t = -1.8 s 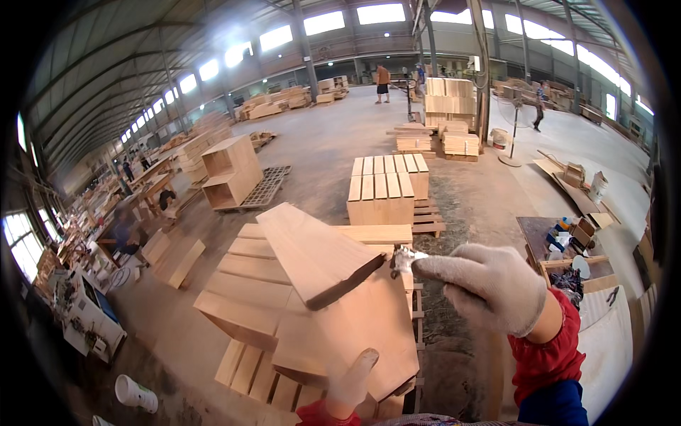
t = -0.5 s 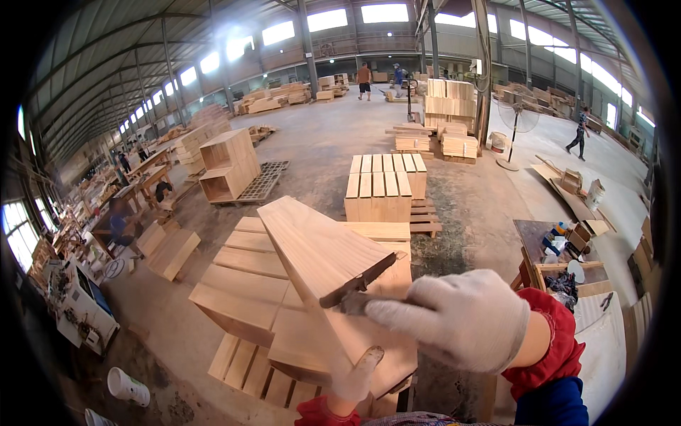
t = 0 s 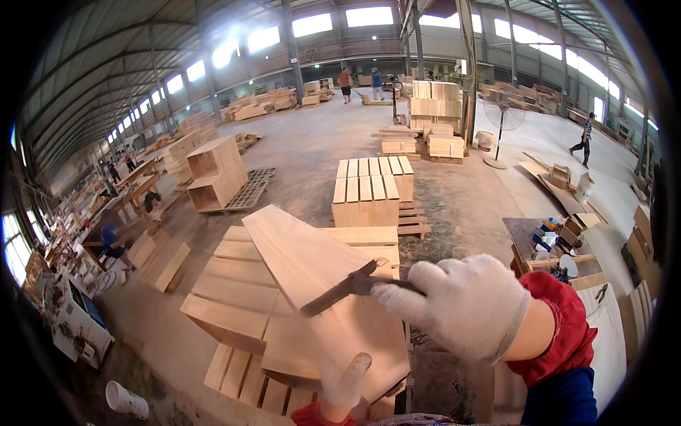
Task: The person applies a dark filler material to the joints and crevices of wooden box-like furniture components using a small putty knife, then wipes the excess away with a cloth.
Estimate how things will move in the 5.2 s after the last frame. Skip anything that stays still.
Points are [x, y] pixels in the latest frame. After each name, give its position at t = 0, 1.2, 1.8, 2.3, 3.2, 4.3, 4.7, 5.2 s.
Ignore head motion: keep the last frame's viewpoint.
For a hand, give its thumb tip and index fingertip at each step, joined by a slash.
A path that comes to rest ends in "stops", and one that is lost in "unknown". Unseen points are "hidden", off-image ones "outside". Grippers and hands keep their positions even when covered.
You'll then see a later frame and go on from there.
wooden drawer frame: [328, 293] [337, 296] [338, 298] [336, 298] [341, 301] [360, 308] [353, 295] [356, 311]
putty knife with wooden handle: [378, 285] [369, 338] [369, 341] [379, 325] [471, 254] [445, 357] [466, 346] [473, 330]
left hand: [361, 358]/[361, 349] [388, 359]/[385, 341] [389, 357]/[393, 347] [384, 357]/[387, 345] [384, 359]/[387, 360] [326, 286]/[335, 262] [312, 294]/[328, 261] [333, 314]/[341, 282]
right hand: [426, 313]/[412, 291] [399, 375]/[381, 341] [401, 386]/[381, 342] [428, 361]/[400, 327] [491, 275]/[469, 254] [454, 342]/[453, 334] [475, 332]/[475, 324] [482, 320]/[478, 305]

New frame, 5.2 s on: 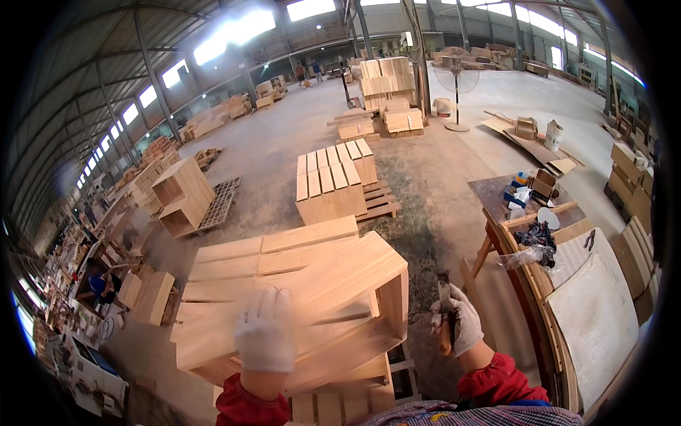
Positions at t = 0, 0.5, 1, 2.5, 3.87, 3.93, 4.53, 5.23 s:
wooden drawer frame: [303, 317] [299, 305] [306, 303] [310, 303] [308, 297] [307, 298] [309, 296] [287, 311]
putty knife with wooden handle: [445, 311] [426, 297] [409, 277] [410, 267] [407, 343] [407, 342] [412, 338] [429, 358]
left hand: [282, 323]/[281, 292] [276, 301]/[274, 270] [277, 305]/[274, 274] [275, 303]/[272, 274] [257, 245]/[253, 231] [256, 246]/[252, 232] [266, 246]/[263, 233] [286, 283]/[275, 247]
right hand: [451, 300]/[446, 284] [428, 311]/[426, 284] [420, 299]/[413, 272] [421, 288]/[411, 261] [411, 354]/[408, 339] [414, 353]/[409, 338] [421, 349]/[414, 333] [430, 368]/[425, 352]

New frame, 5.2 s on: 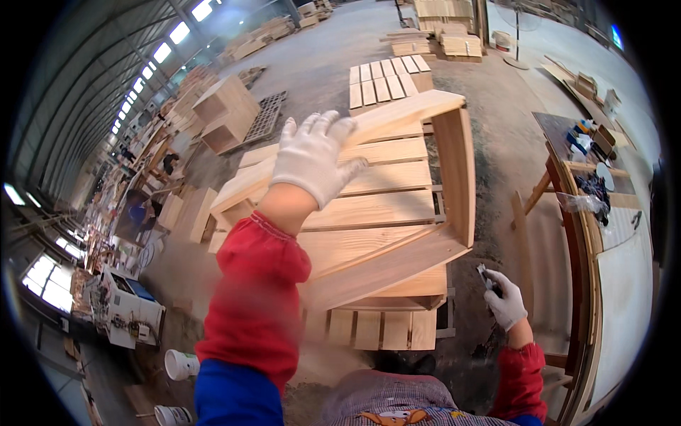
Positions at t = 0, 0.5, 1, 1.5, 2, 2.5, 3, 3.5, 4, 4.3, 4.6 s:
wooden drawer frame: [356, 197] [314, 219] [303, 236] [302, 231] [301, 231] [299, 227] [312, 219] [335, 213] [336, 213] [340, 208] [322, 220]
putty knife with wooden handle: [490, 282] [353, 313] [256, 284] [258, 276] [259, 272] [289, 295] [334, 330] [329, 321] stops
left hand: [360, 161]/[349, 119] [264, 206]/[292, 179] [278, 213]/[305, 190] [279, 206]/[306, 187] [278, 203]/[304, 184] [278, 191]/[304, 171] [255, 151]/[280, 140] [252, 131]/[270, 122] [249, 128]/[266, 120] [246, 130]/[262, 121] [241, 143]/[259, 132]
right hand: [489, 293]/[486, 275] [352, 333]/[352, 305] [263, 309]/[253, 278] [266, 302]/[258, 272] [266, 304]/[260, 272] [289, 323]/[293, 292] [335, 336]/[340, 323] [333, 338]/[331, 321] [327, 339]/[328, 321] stops

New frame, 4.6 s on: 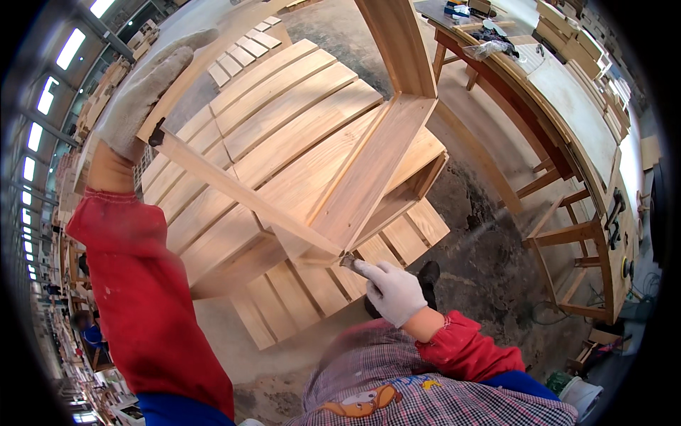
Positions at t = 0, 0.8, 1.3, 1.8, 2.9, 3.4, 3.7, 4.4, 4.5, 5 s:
wooden drawer frame: [293, 122] [309, 101] [401, 59] [315, 127] [277, 182] [332, 129] [342, 138] [381, 88] [390, 79] [371, 65]
putty knife with wooden handle: [358, 266] [394, 256] [458, 236] [481, 188] [486, 145] [485, 164] [474, 170] [479, 147] [485, 145] [480, 102]
left hand: [150, 69]/[170, 51] [224, 58]/[238, 37] [279, 109]/[267, 54] [132, 169]/[114, 148] [188, 316]/[202, 304] [248, 225]/[254, 214] [275, 246]/[273, 231] [448, 178]/[412, 168] [450, 161]/[413, 152] [471, 137]/[455, 130]
right hand: [374, 283]/[361, 264] [404, 269]/[396, 249] [461, 225]/[455, 209] [482, 178]/[474, 175] [488, 143]/[469, 137] [486, 162]/[473, 151] [473, 165]/[460, 154] [475, 144]/[453, 139] [479, 148]/[460, 140] [479, 103]/[457, 89]

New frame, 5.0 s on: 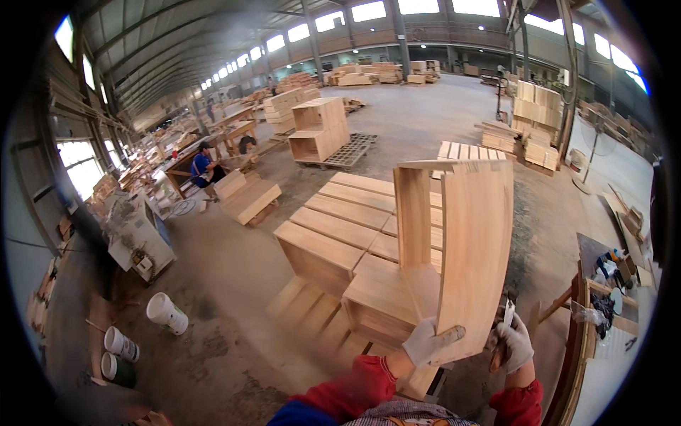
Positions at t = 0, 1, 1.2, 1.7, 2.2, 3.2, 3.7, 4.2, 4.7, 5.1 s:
wooden drawer frame: [458, 256] [452, 217] stops
putty knife with wooden handle: [504, 330] [454, 337] [453, 338] [456, 338] [446, 338] [443, 339] [441, 340] [477, 332] [460, 333] [465, 335]
left hand: [461, 331]/[464, 324] [453, 265]/[457, 262] [453, 266]/[457, 263] [454, 267]/[458, 264] [455, 270]/[457, 267] [454, 266]/[457, 262] [454, 265]/[456, 259] [452, 265]/[455, 262] [450, 268]/[449, 259] [449, 263]/[456, 262]
right hand: [501, 329]/[502, 312] [458, 374]/[461, 344] [452, 377]/[459, 345] [456, 376]/[461, 347] [449, 376]/[452, 346] [445, 378]/[448, 347] [450, 377]/[450, 346] [489, 364]/[485, 335] [458, 370]/[464, 340] [465, 370]/[471, 340]

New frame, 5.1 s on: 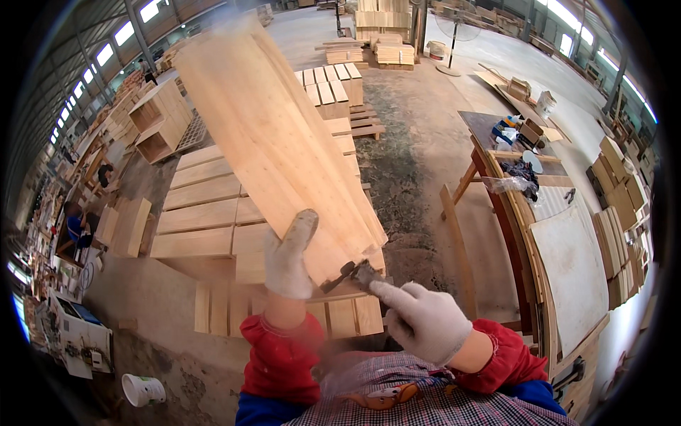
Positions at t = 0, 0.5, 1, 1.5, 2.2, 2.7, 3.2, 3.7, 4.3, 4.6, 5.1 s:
putty knife with wooden handle: [372, 281] [379, 270] [384, 259] [388, 264] [364, 286] [393, 249] [412, 272] [392, 249] [397, 247] [386, 261] [419, 238]
left hand: [304, 212]/[314, 205] [299, 218]/[305, 208] [301, 222]/[294, 204] [296, 219]/[293, 203] [303, 226]/[300, 206] [298, 225]/[296, 207] [300, 228]/[295, 202] [298, 227]/[298, 205] [292, 215]/[303, 203] [294, 223]/[293, 205] [297, 216]/[298, 199]
right hand: [396, 318]/[382, 285] [402, 303]/[387, 274] [404, 292]/[390, 266] [405, 294]/[393, 269] [398, 312]/[376, 285] [430, 267]/[406, 248] [422, 270]/[399, 249] [420, 276]/[403, 247] [422, 277]/[410, 248] [419, 288]/[399, 262] [445, 250]/[423, 235]

